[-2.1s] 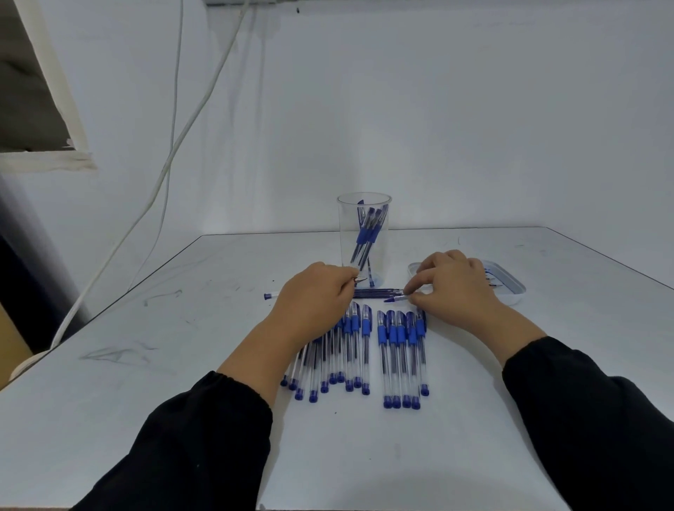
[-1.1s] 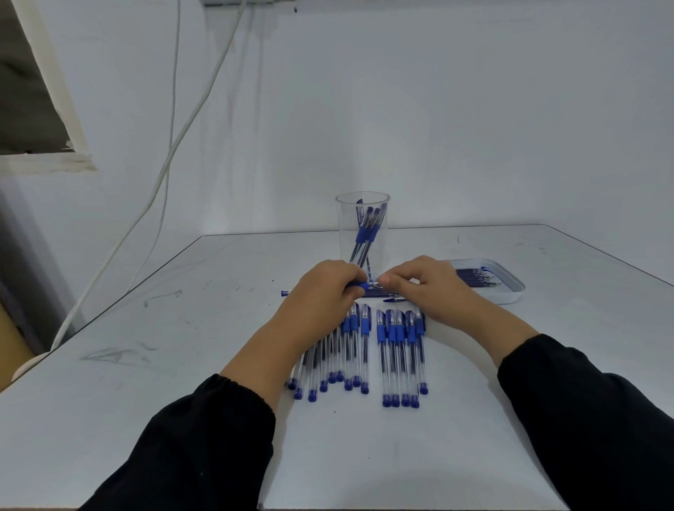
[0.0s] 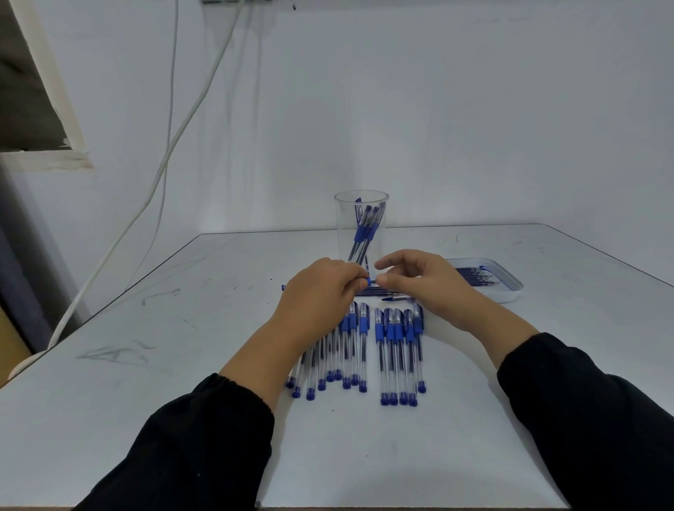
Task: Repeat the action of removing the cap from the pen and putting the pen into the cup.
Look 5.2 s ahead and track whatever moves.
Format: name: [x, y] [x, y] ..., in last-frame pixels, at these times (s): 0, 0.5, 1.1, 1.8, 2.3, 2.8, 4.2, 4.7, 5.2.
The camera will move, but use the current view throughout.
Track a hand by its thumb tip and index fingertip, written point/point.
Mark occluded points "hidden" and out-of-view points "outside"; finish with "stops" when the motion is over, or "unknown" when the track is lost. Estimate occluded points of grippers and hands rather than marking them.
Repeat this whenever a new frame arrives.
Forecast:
clear pen with blue grip: [331, 284] [331, 284] [324, 283] [325, 282] [327, 280] [301, 273] [309, 269] stops
small metal pen tip: [378, 280] [380, 281] [402, 296] [400, 303] stops
blue ink refill: hidden hidden [373, 278] [374, 276] [375, 277] [406, 270] [372, 296] stops
left hand: [362, 272]/[367, 272] [364, 273]/[367, 273] [355, 268]/[359, 266] [349, 271]/[358, 262] [351, 272]/[361, 264] [325, 264]/[335, 258] [332, 262]/[344, 254] stops
right hand: [376, 276]/[373, 267] [379, 277]/[376, 277] [403, 282]/[389, 275] [400, 268]/[384, 263] [382, 276]/[378, 272] [422, 265]/[415, 265] [393, 270]/[384, 270] [370, 284]/[375, 285] [373, 276]/[374, 283]

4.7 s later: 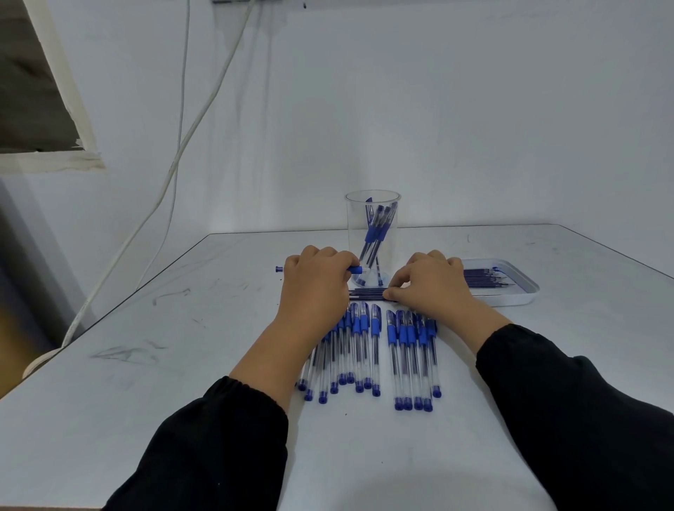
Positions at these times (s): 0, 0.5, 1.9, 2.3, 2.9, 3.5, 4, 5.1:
clear pen with blue grip: [319, 270] [320, 271] [336, 281] [336, 281] [332, 277] [328, 276] [326, 276] [332, 274]
blue ink refill: hidden hidden [473, 285] [469, 273] [430, 260] [430, 260] [428, 261] [403, 265]
left hand: [344, 262]/[356, 255] [345, 263]/[357, 255] [361, 274]/[375, 267] [361, 272]/[374, 266] [356, 267]/[367, 256] [353, 265]/[363, 253] [350, 266]/[360, 253] [356, 264]/[367, 254]
right hand: [382, 285]/[387, 287] [385, 277]/[385, 284] [474, 282]/[469, 285] [472, 259]/[462, 266] [427, 250]/[420, 259] [430, 250]/[418, 257] [426, 252]/[416, 258] [421, 255]/[416, 270]

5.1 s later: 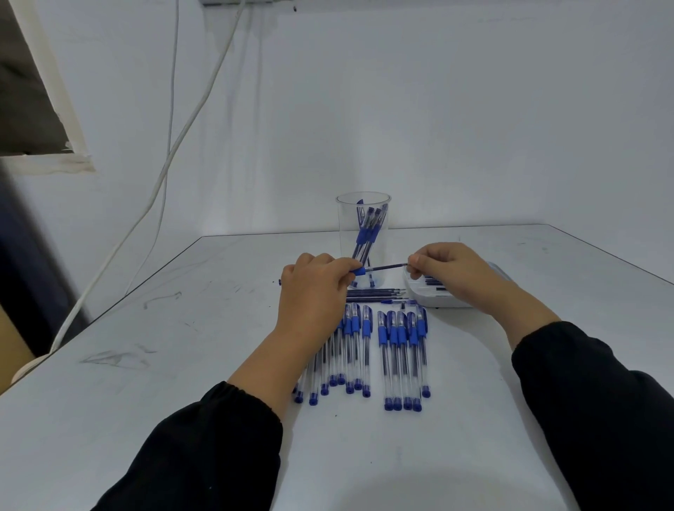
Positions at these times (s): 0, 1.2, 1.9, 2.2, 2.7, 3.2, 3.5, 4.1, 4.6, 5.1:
small metal pen tip: [403, 307] [403, 307] [403, 307] [401, 304] [390, 271] [384, 274] stops
blue ink refill: [393, 267] [353, 275] [354, 277] [354, 278] [351, 274] hidden hidden hidden hidden hidden
right hand: [410, 257]/[406, 271] [410, 291]/[404, 289] [396, 296]/[394, 293] [393, 298]/[393, 295] [393, 273]/[390, 269] [385, 279]/[383, 273] [386, 267]/[381, 274] [378, 265]/[376, 280] stops

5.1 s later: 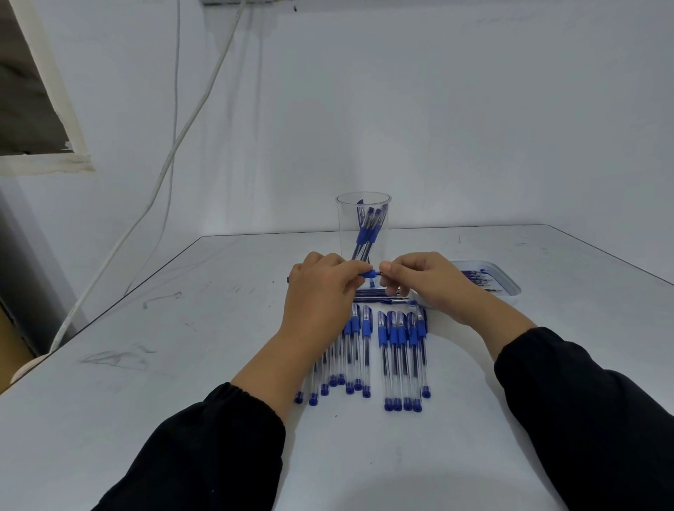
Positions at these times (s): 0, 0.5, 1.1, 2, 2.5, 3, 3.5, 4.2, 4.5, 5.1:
clear pen with blue grip: [335, 276] [335, 276] [323, 273] [325, 276] [330, 275] [338, 290] [340, 294] [382, 229] [400, 154] [366, 243]
clear pen cap with blue clip: [400, 301] [400, 301] [401, 301] [388, 270] [391, 265] [389, 286] [389, 289] [429, 203] [429, 131] hidden
small metal pen tip: [380, 273] [379, 271] [368, 266] [371, 271] [375, 268] hidden hidden hidden hidden hidden
left hand: [358, 271]/[368, 258] [358, 269]/[367, 255] [341, 265]/[351, 254] [344, 266]/[354, 255] [349, 266]/[359, 253] [378, 283]/[379, 276] [379, 284]/[372, 293] [341, 248]/[338, 239] [368, 237]/[329, 207] [374, 235]/[340, 212]
right hand: [379, 261]/[377, 281] [376, 266]/[375, 275] [394, 290]/[392, 288] [392, 265]/[386, 264] [389, 266]/[380, 254] [395, 286]/[387, 278] [394, 290]/[387, 285] [442, 198]/[445, 188] [445, 123]/[444, 113] [376, 176]/[368, 186]

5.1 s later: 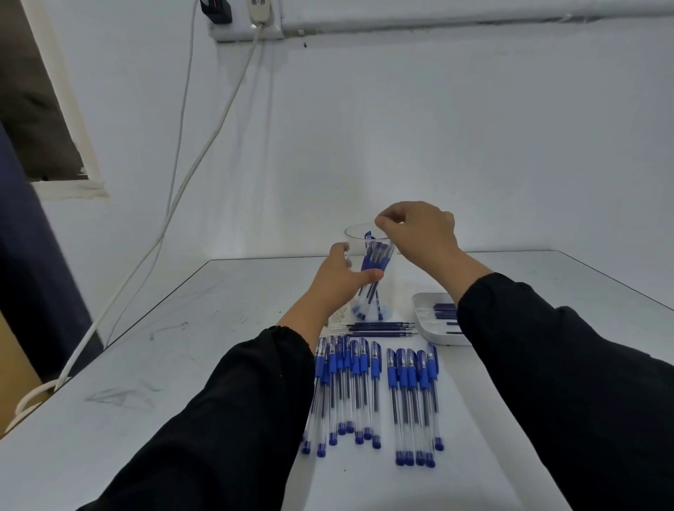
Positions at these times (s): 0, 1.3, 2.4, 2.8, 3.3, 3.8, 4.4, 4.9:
clear pen with blue grip: [435, 396] [435, 396] [440, 387] [391, 350] [350, 337] [323, 330] [324, 330] [317, 325]
clear pen cap with blue clip: [432, 355] [432, 357] [432, 339] [408, 304] [396, 327] [368, 317] [370, 318] [360, 311]
left hand: [383, 270]/[348, 244] [423, 377]/[428, 355] [427, 354]/[422, 358] [408, 334]/[396, 347] [389, 323]/[389, 335] [362, 309]/[363, 315] [365, 310]/[365, 316] [354, 303]/[356, 313]
right hand: [385, 212]/[376, 220] [428, 352]/[447, 361] [432, 337]/[438, 351] [405, 308]/[406, 320] [393, 329]/[386, 323] [407, 379]/[386, 338] [418, 402]/[376, 372] [355, 356]/[344, 331]

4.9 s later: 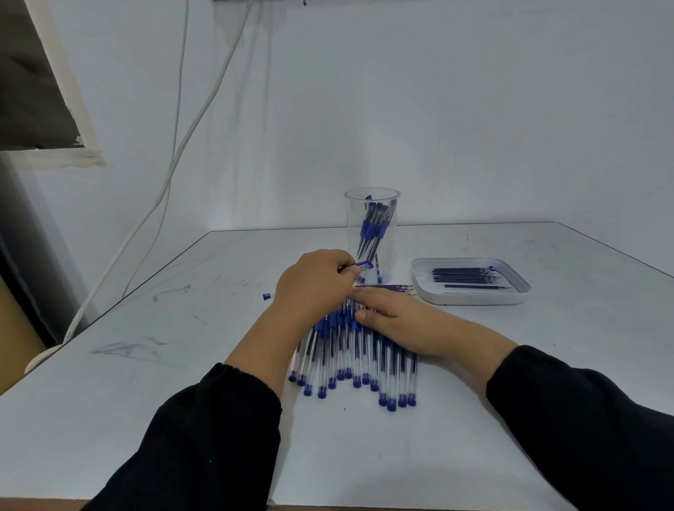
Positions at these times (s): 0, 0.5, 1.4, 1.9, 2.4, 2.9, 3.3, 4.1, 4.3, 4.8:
clear pen with blue grip: [318, 280] [318, 281] [344, 289] [329, 287] [342, 286] [349, 277] stops
clear pen cap with blue clip: [360, 267] [360, 267] [396, 283] [432, 303] stops
small metal pen tip: hidden hidden hidden hidden [388, 281] [396, 272] [392, 269] [399, 273] [412, 269] [412, 304]
left hand: [354, 260]/[356, 271] [354, 262]/[356, 273] [398, 275]/[388, 278] [369, 268]/[374, 268] [371, 283]/[383, 276] [382, 266]/[387, 265] [378, 261]/[383, 258] [380, 265]/[385, 261] [376, 263]/[379, 257] [376, 263]/[379, 259]
right hand: [355, 311]/[344, 290] [348, 326]/[336, 304] [398, 289]/[391, 278] [443, 312]/[441, 311] [427, 286]/[430, 293] [394, 275]/[396, 266] [394, 267]/[392, 264] [398, 277]/[398, 267] [416, 269]/[408, 264] [409, 296]/[403, 295]

